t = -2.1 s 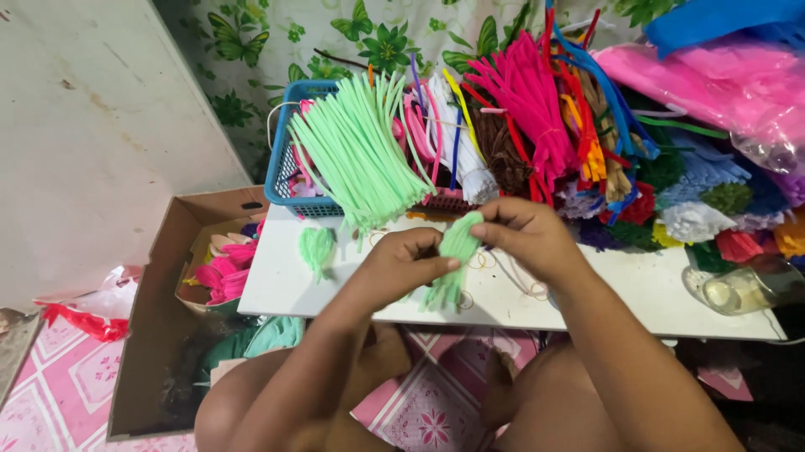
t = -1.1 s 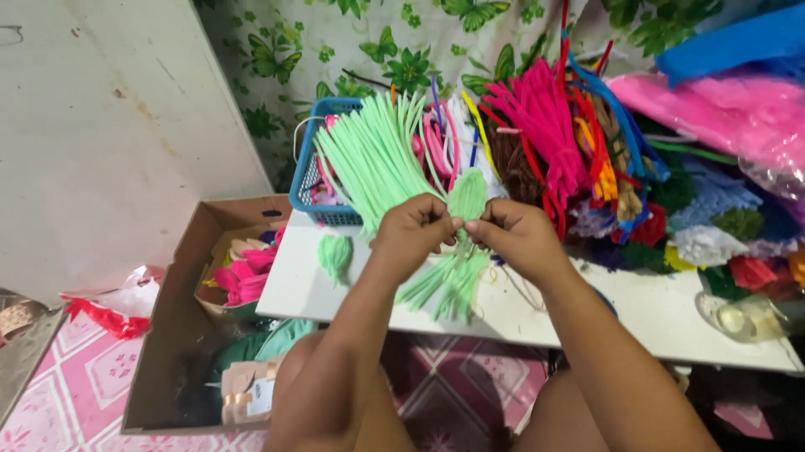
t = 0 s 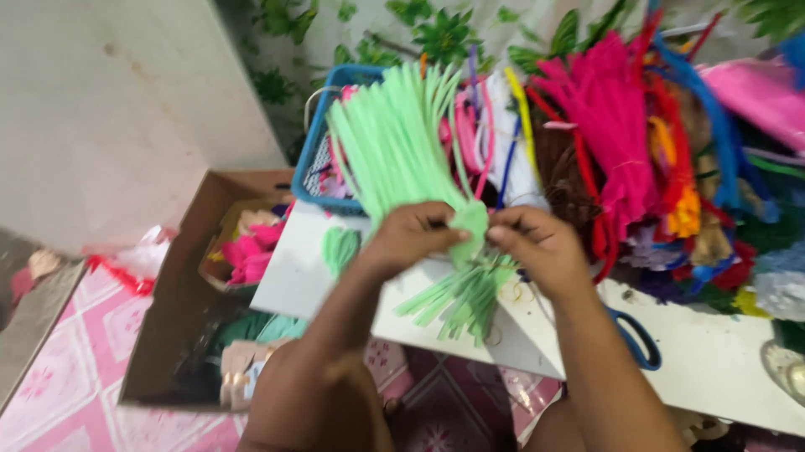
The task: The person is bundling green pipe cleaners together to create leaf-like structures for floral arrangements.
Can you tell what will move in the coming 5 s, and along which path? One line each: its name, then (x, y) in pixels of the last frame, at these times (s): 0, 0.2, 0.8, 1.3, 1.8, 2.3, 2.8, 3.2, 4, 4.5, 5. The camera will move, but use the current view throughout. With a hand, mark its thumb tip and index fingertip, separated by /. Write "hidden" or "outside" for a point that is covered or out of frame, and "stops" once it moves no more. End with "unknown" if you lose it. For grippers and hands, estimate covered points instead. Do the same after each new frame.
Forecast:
green pipe cleaner leaf: (468, 230) (357, 232) (350, 242) (342, 252) stops
folded green pipe cleaner bunch: hidden hidden hidden hidden hidden (449, 170) (462, 167) (489, 131) (504, 205) (488, 173) (469, 194)
left hand: (456, 237)/(451, 233) (352, 234)/(351, 234) (359, 222)/(371, 208) (449, 246)/(445, 252) (448, 215)/(454, 209) (363, 200)/(363, 202) (428, 212)/(425, 197) (423, 206)/(422, 182) (372, 199)/(387, 183) (498, 240)/(493, 236) (502, 251)/(497, 243)
right hand: (495, 233)/(493, 227) (507, 229)/(499, 223) (476, 247)/(468, 237) (462, 257)/(458, 241) (475, 252)/(478, 240) (458, 245)/(467, 247) (445, 249)/(445, 238) (501, 233)/(492, 234) (653, 252)/(644, 229) (524, 248)/(527, 245) (508, 263)/(509, 260)

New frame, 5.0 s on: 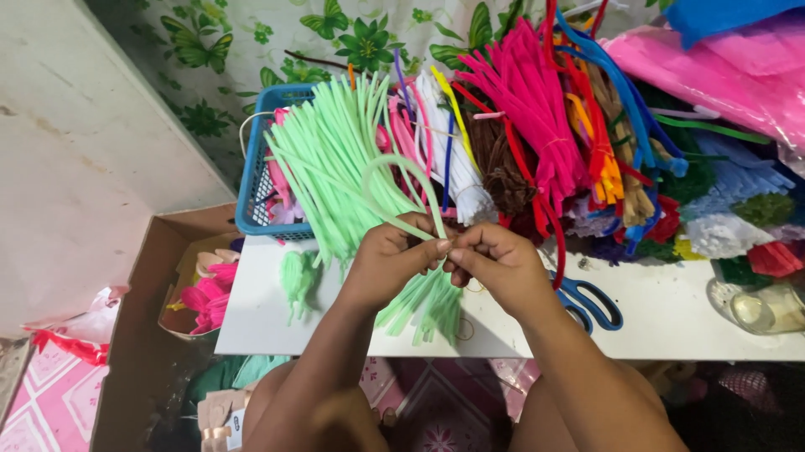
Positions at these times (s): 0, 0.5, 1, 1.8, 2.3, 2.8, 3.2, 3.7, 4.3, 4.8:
folded green pipe cleaner bunch: (405, 195) (388, 202) (385, 240) (379, 224) (390, 260) (397, 244) (386, 246) (394, 251) (420, 262) (418, 255)
left hand: (446, 243)/(440, 236) (440, 248)/(435, 244) (364, 236)/(369, 217) (354, 204)/(369, 199) (370, 234)/(378, 228) (387, 238)/(391, 231) (356, 230)/(363, 223) (371, 234)/(376, 229) (407, 246)/(410, 237) (410, 245)/(412, 237)
right hand: (456, 253)/(456, 250) (458, 262)/(455, 265) (454, 276)/(453, 281) (437, 280)/(433, 273) (466, 254)/(463, 242) (441, 281)/(439, 266) (457, 279)/(442, 282) (452, 273)/(443, 258) (438, 272)/(435, 262) (437, 271)/(430, 263)

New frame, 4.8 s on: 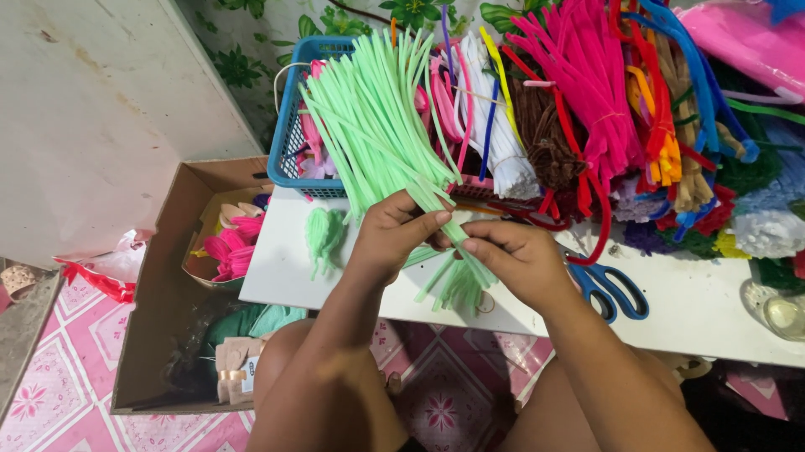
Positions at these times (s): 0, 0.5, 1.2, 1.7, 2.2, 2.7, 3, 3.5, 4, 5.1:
folded green pipe cleaner bunch: (450, 229) (438, 234) (465, 253) (464, 230) (465, 231) (473, 239) (457, 243) (443, 243) (398, 236) (302, 194)
left hand: (444, 218)/(445, 209) (432, 209)/(430, 184) (448, 256)/(436, 262) (456, 225)/(460, 228) (466, 210)/(465, 214) (477, 222)/(474, 228) (479, 235)/(471, 253) (445, 253)/(425, 270) (406, 242)/(380, 264) (316, 178)/(327, 175)
right hand: (469, 247)/(462, 238) (464, 257)/(463, 262) (469, 273)/(470, 281) (475, 236)/(476, 240) (468, 230)/(473, 245) (459, 255)/(453, 278) (488, 269)/(481, 256) (445, 203)/(440, 202) (371, 131)/(367, 127) (384, 242)/(369, 234)

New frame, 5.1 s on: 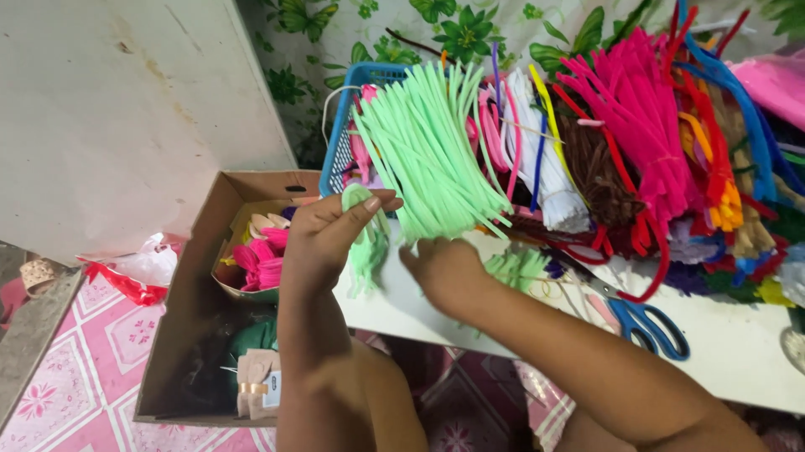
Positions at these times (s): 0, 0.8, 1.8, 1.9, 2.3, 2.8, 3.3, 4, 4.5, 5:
folded green pipe cleaner bunch: (362, 213) (427, 233) (433, 234) (451, 241) (569, 323) (571, 339) (528, 296) (525, 302) (433, 269) (476, 310)
long green pipe cleaner: hidden (570, 304) (607, 311) (611, 311) (626, 314) (609, 331) (620, 296) (519, 270) (497, 251) (552, 343)
left hand: (378, 199)/(387, 197) (435, 227)/(446, 223) (428, 221)/(443, 215) (456, 239)/(472, 232) (586, 341)/(605, 347) (584, 353)/(600, 356) (544, 300)/(548, 318) (527, 282)/(501, 307) (447, 236)/(444, 232) (480, 264)/(485, 242)
right hand: (423, 264)/(408, 255) (726, 277)/(719, 249) unknown

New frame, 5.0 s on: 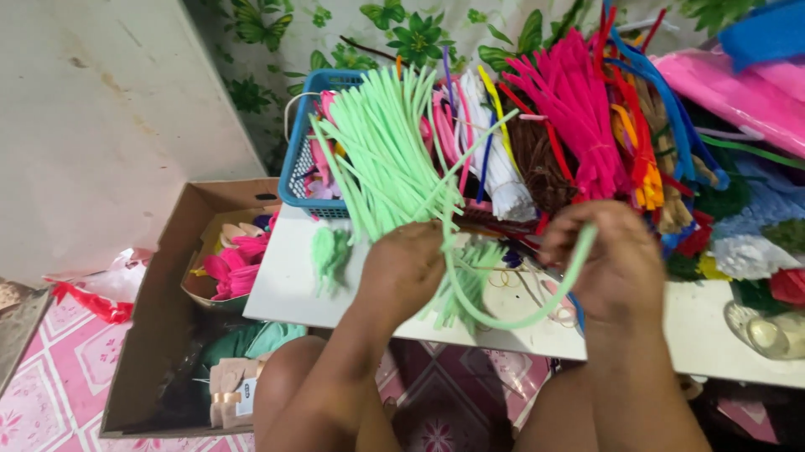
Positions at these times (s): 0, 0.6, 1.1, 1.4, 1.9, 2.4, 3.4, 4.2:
folded green pipe cleaner bunch: (434, 299) (477, 281) (488, 279) (492, 289) (503, 339) (499, 345) (492, 349) (533, 328)
long green pipe cleaner: (503, 324) (490, 293) (499, 310) (521, 253) (528, 304) (519, 330) (650, 290) (565, 269)
left hand: (436, 255)/(440, 234) (473, 277)/(473, 266) (482, 285)/(481, 275) (491, 299)/(479, 306) (510, 337)/(506, 344) (503, 344)/(478, 353) (509, 326)/(502, 334) (530, 331)/(519, 329)
right hand: (608, 221)/(585, 216) (506, 236)/(488, 210) (504, 239)/(482, 230) (555, 195)/(531, 193) (549, 290)/(530, 254) (528, 335)/(530, 326) (535, 322)/(538, 322) (543, 335)/(544, 343)

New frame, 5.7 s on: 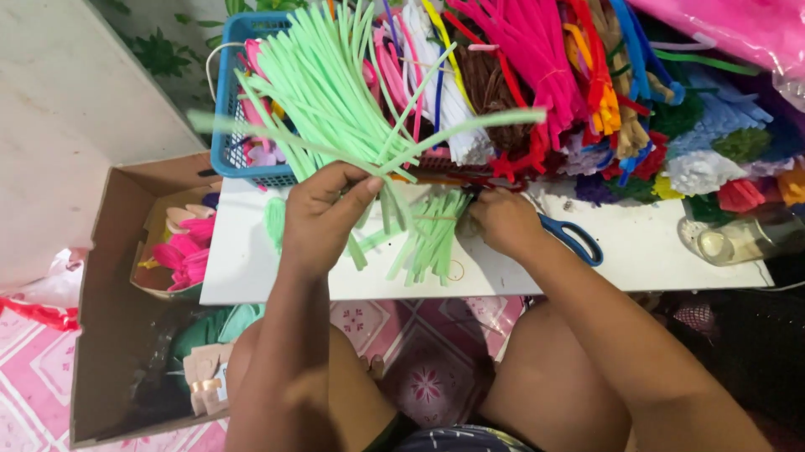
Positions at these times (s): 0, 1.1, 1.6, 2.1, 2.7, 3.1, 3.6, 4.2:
folded green pipe cleaner bunch: (384, 207) (415, 229) (364, 217) (369, 210) (409, 227) (419, 231) (428, 234) (421, 229)
long green pipe cleaner: (384, 167) (417, 190) (352, 172) (357, 167) (407, 190) (422, 200) (431, 203) (393, 189)
thin wooden skewer: (434, 217) (388, 200) (339, 181) (341, 178) (397, 198) (402, 206) (410, 209) (411, 195)
red pipe cleaner: (535, 157) (497, 158) (687, 130) hidden hidden hidden hidden hidden
left hand: (377, 188)/(376, 189) (413, 205)/(408, 204) (343, 189)/(343, 185) (344, 188)/(340, 181) (399, 206)/(396, 202) (417, 215)/(414, 215) (427, 219)/(425, 223) (411, 200)/(411, 206)
right hand: (474, 223)/(475, 215) (473, 204)/(468, 183) (612, 151)/(608, 130) (800, 52)/outside (554, 88)/(566, 87) (455, 210)/(443, 202) (463, 208)/(453, 204) (443, 214)/(431, 206)

